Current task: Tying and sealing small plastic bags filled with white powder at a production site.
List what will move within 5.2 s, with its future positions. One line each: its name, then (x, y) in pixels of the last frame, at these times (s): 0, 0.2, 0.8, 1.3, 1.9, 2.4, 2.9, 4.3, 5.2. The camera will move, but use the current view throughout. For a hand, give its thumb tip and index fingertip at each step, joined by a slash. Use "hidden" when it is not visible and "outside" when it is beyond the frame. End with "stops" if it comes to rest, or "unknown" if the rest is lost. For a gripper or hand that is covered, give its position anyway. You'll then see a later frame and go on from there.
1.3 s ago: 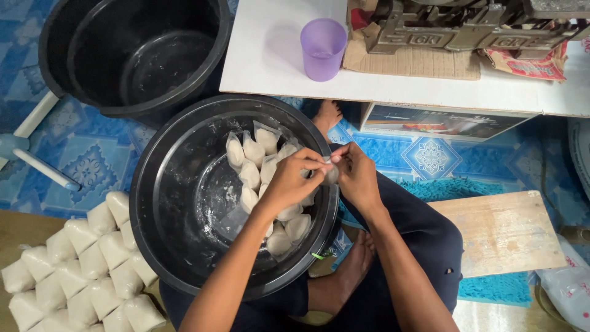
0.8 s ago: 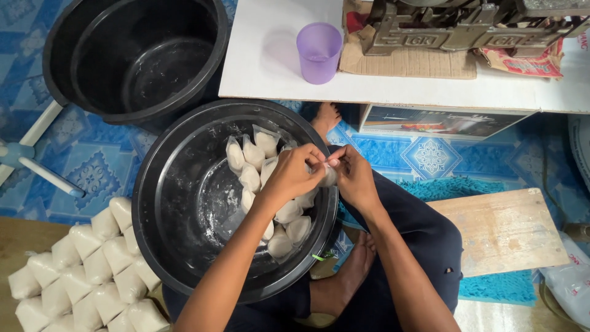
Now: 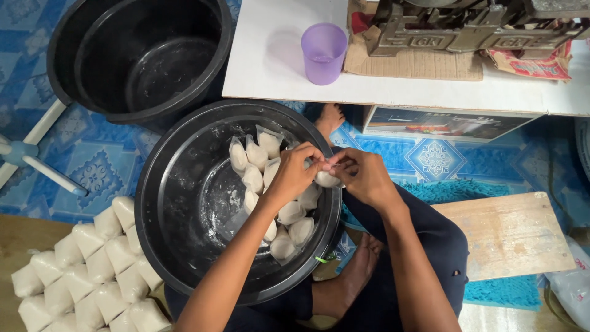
small plastic bag of white powder: (328, 177) (328, 178) (325, 180) (325, 181) (328, 181) (331, 177) (322, 183) (322, 188) (325, 191)
left hand: (328, 162)/(324, 164) (331, 164)/(324, 165) (326, 166)/(333, 167) (326, 169)/(328, 168) (326, 167)/(326, 172) (324, 169)/(325, 169) (326, 170)/(326, 168) (327, 185)/(325, 170) (326, 170)/(325, 178)
right hand: (331, 172)/(330, 163) (334, 170)/(332, 166) (332, 180)/(336, 179) (332, 178)/(335, 177) (337, 175)/(340, 180) (335, 179)/(341, 182) (330, 178)/(337, 182) (339, 182)/(337, 187) (337, 191)/(341, 195)

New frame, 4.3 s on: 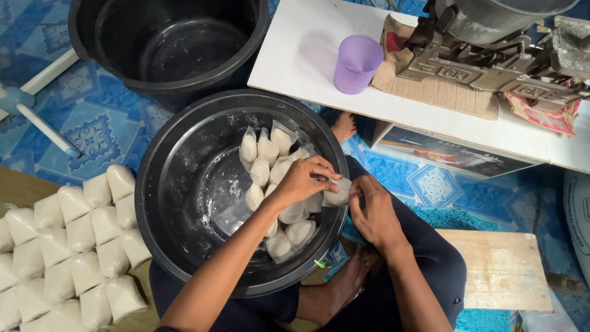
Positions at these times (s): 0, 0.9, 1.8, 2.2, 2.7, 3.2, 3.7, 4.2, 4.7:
small plastic bag of white powder: (336, 194) (338, 197) (337, 196) (336, 199) (333, 195) (336, 196) (341, 199) (351, 198) (348, 198)
left hand: (341, 191)/(341, 176) (343, 176)/(341, 184) (343, 186)/(342, 178) (341, 184)/(338, 183) (328, 176)/(329, 182) (337, 178)/(336, 182) (348, 185)/(340, 181) (354, 188)/(348, 181) (348, 184)/(350, 181)
right hand: (356, 190)/(351, 195) (348, 199)/(352, 204) (354, 189)/(354, 200) (335, 199)/(346, 198) (337, 192)/(342, 208) (344, 186)/(349, 198) (351, 187)/(356, 197) (354, 179)/(359, 185) (352, 183)/(351, 180)

